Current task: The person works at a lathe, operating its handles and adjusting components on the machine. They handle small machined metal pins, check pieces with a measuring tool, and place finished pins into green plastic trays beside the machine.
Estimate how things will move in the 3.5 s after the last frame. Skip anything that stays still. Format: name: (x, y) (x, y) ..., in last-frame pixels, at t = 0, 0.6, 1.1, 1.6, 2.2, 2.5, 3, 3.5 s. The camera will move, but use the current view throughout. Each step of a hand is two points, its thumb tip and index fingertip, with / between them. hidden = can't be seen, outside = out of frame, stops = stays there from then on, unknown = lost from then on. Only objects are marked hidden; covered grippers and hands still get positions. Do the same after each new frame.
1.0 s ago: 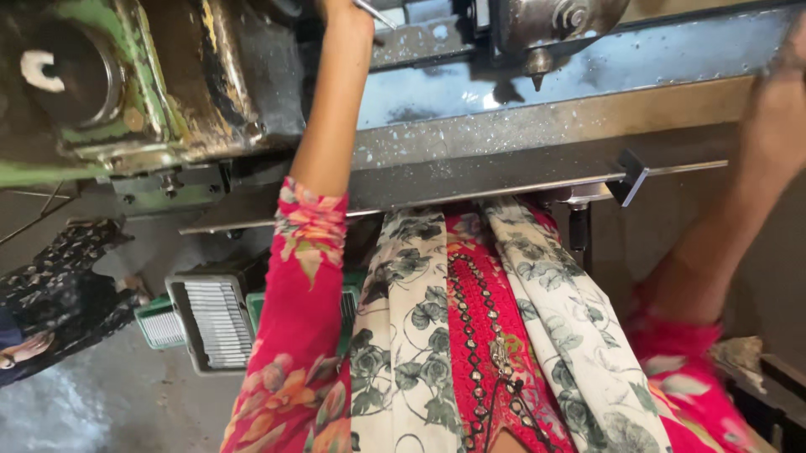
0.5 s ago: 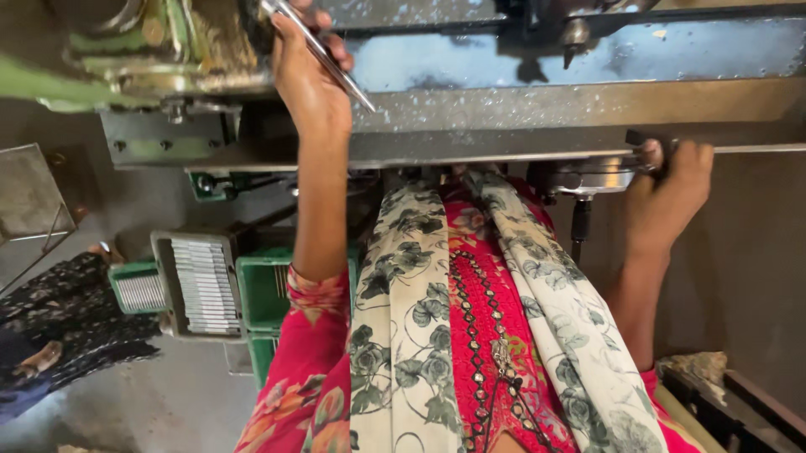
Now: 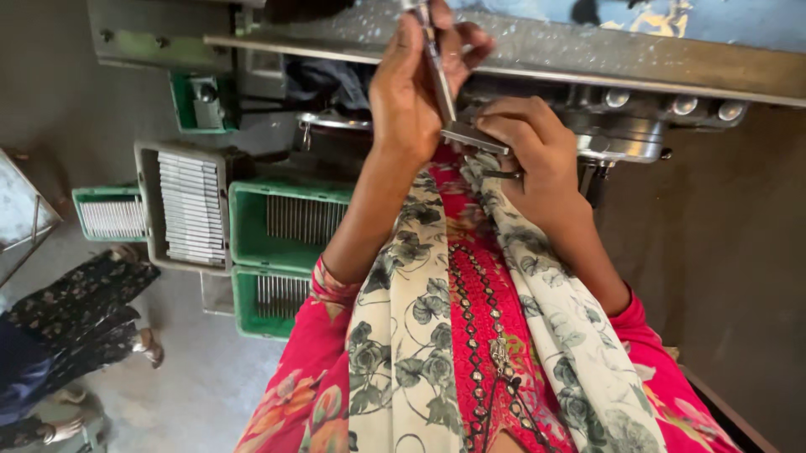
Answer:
steel pin with round collar: (436, 65) (395, 169) (399, 209) (427, 200) (429, 234) (385, 219) (392, 234) (359, 252)
flat metal snap gauge: (476, 138) (433, 214) (440, 239) (481, 225) (503, 264) (441, 253) (433, 274) (413, 281)
black hex key: (502, 175) (447, 255) (456, 281) (502, 271) (506, 298) (459, 283) (452, 299) hidden
left hand: (395, 17)/(440, 29) (331, 141)/(421, 120) (367, 216)/(434, 154) (432, 222)/(433, 157) (441, 259)/(432, 205) (365, 200)/(407, 193) (367, 231)/(408, 245) (341, 259)/(387, 261)
right hand: (507, 148)/(493, 123) (440, 207)/(436, 205) (438, 236)/(445, 230) (477, 245)/(476, 219) (467, 261)/(488, 244) (445, 256)/(445, 243) (430, 271)/(431, 257) (422, 278)/(411, 267)

